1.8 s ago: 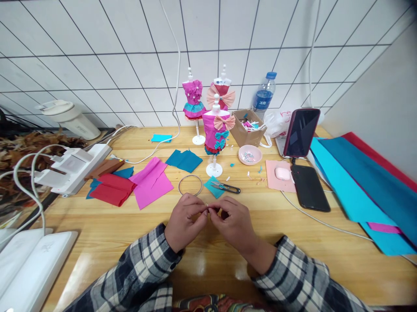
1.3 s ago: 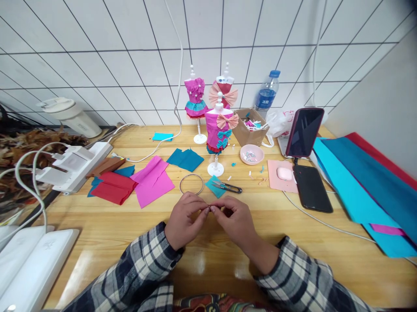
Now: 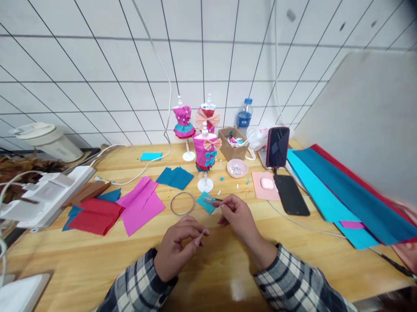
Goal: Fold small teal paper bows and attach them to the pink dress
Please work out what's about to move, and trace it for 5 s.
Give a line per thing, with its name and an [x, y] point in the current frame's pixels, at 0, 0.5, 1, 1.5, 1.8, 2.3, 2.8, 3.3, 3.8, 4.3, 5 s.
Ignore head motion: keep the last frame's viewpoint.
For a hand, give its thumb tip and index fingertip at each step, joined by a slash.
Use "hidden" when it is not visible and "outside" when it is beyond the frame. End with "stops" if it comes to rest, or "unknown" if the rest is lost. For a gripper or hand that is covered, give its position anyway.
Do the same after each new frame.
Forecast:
thin wire tie: [202, 235] [200, 235] [198, 236] [201, 226] [203, 222] [204, 225] [205, 229] [203, 227] [209, 222] [239, 210] hidden
left hand: [202, 238]/[203, 250] [198, 237]/[199, 250] [198, 237]/[198, 249] [204, 235]/[201, 246] [200, 225]/[199, 225] [202, 228]/[203, 231] [205, 231]/[205, 237] [201, 224]/[198, 234] [205, 224]/[201, 235] [241, 243]/[236, 235] [208, 218]/[212, 213]
right hand: [219, 205]/[223, 207] [242, 138]/[238, 135] [211, 226]/[205, 211] [207, 227]/[204, 228] [211, 217]/[211, 217] [208, 233]/[204, 226] [209, 231]/[207, 230] [205, 230]/[201, 215] [225, 223]/[213, 224] [247, 213]/[241, 213] [261, 198]/[255, 197]

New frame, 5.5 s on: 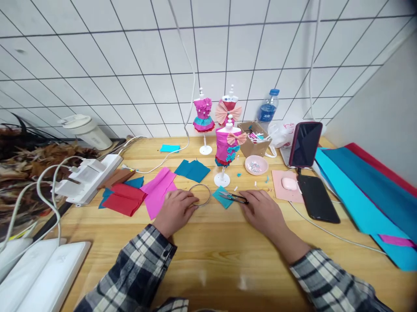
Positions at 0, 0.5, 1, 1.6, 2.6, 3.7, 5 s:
small teal paper piece: [223, 198] [229, 202] [227, 204] [226, 205] [226, 207] [227, 208] [227, 214]
black thread snips: [235, 198] [243, 193] [248, 192] stops
left hand: [197, 205]/[200, 199] [232, 224]/[234, 214] [230, 221]/[230, 220] [227, 219]/[229, 223] [228, 219]/[228, 219] stops
right hand: [243, 204]/[239, 194] [248, 197]/[246, 191] [233, 221]/[229, 219] [235, 219]/[235, 221] stops

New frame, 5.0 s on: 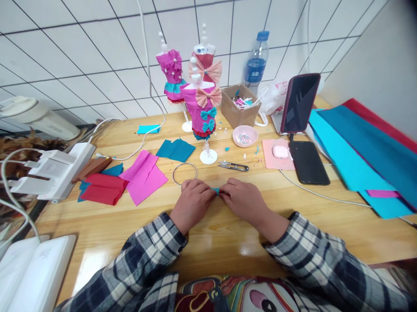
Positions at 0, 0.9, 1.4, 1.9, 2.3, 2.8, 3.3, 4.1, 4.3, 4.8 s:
small teal paper piece: [216, 191] [217, 193] [214, 193] [212, 194] [209, 194] [210, 188] [204, 184] [210, 182] [209, 181] [213, 182]
left hand: [215, 195]/[216, 195] [215, 195]/[216, 196] [211, 195]/[216, 193] [210, 202]/[218, 203] [201, 194]/[207, 195] [205, 190]/[208, 191] [201, 184]/[202, 188] [207, 186]/[210, 187] stops
right hand: [222, 193]/[222, 195] [221, 193]/[221, 194] [220, 196]/[218, 194] [220, 202]/[218, 204] [245, 182]/[239, 181] [253, 181]/[248, 177] [235, 182]/[230, 183] [207, 186]/[210, 190] stops

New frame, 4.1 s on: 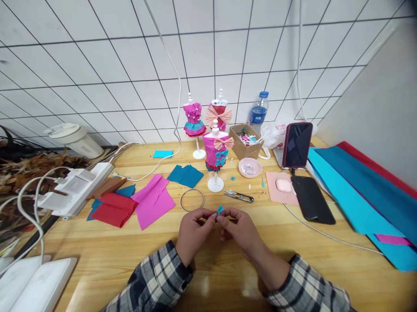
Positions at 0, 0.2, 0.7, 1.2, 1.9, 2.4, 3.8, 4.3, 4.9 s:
small teal paper piece: [219, 211] [218, 210] [222, 211] [216, 210] [215, 213] [221, 219] [214, 212] stops
left hand: [216, 215]/[218, 216] [216, 215]/[218, 216] [216, 218]/[220, 218] [212, 213]/[215, 214] [210, 214]/[213, 217] [213, 218]/[218, 220] [210, 216]/[210, 218] [211, 217]/[213, 217] [213, 218]/[214, 208]
right hand: [217, 216]/[218, 219] [218, 214]/[217, 218] [219, 215]/[219, 217] [217, 220]/[220, 215] [219, 223]/[213, 222] [220, 227]/[218, 225] [216, 221]/[217, 222] [215, 216]/[216, 215] [217, 215]/[219, 214]

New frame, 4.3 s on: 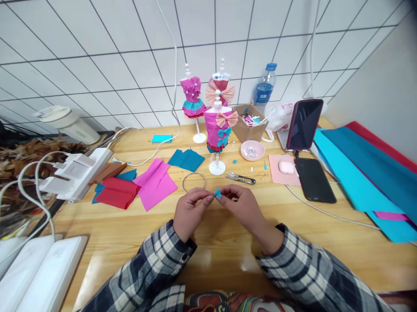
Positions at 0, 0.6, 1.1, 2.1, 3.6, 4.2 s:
small teal paper piece: [218, 194] [218, 192] [216, 194] [215, 206] [211, 205] [212, 193]
left hand: [213, 198]/[215, 198] [215, 199]/[215, 190] [216, 196]/[213, 193] [216, 207]/[217, 209] [215, 206]/[217, 200] [211, 195]/[213, 195]
right hand: [216, 197]/[217, 196] [218, 196]/[220, 195] [219, 194]/[218, 194] [213, 209]/[212, 203] [218, 202]/[217, 201] [242, 178]/[242, 177]

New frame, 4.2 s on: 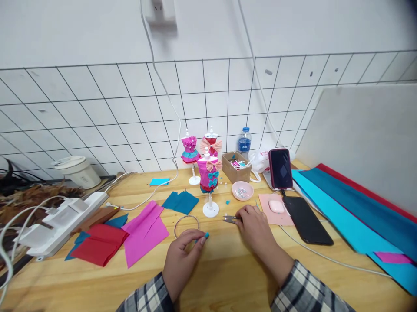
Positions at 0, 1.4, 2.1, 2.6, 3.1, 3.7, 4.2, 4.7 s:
small teal paper piece: [207, 236] [208, 238] [208, 239] [208, 239] [209, 239] [207, 260] [216, 252] [206, 234]
black thread snips: [232, 219] [214, 240] [213, 239] [214, 240] [215, 241] [219, 263] [230, 230] [225, 233]
left hand: [206, 238]/[208, 239] [209, 242]/[208, 245] [208, 243]/[209, 244] [208, 243]/[209, 245] [210, 242]/[211, 244] [208, 262]/[211, 239] [212, 262]/[210, 229] [206, 239]/[206, 241]
right hand: [238, 219]/[237, 218] [213, 245]/[212, 249] [215, 242]/[214, 248] [213, 242]/[213, 251] [214, 244]/[216, 251] [208, 248]/[211, 271] [216, 240]/[220, 241] [224, 225]/[218, 239]

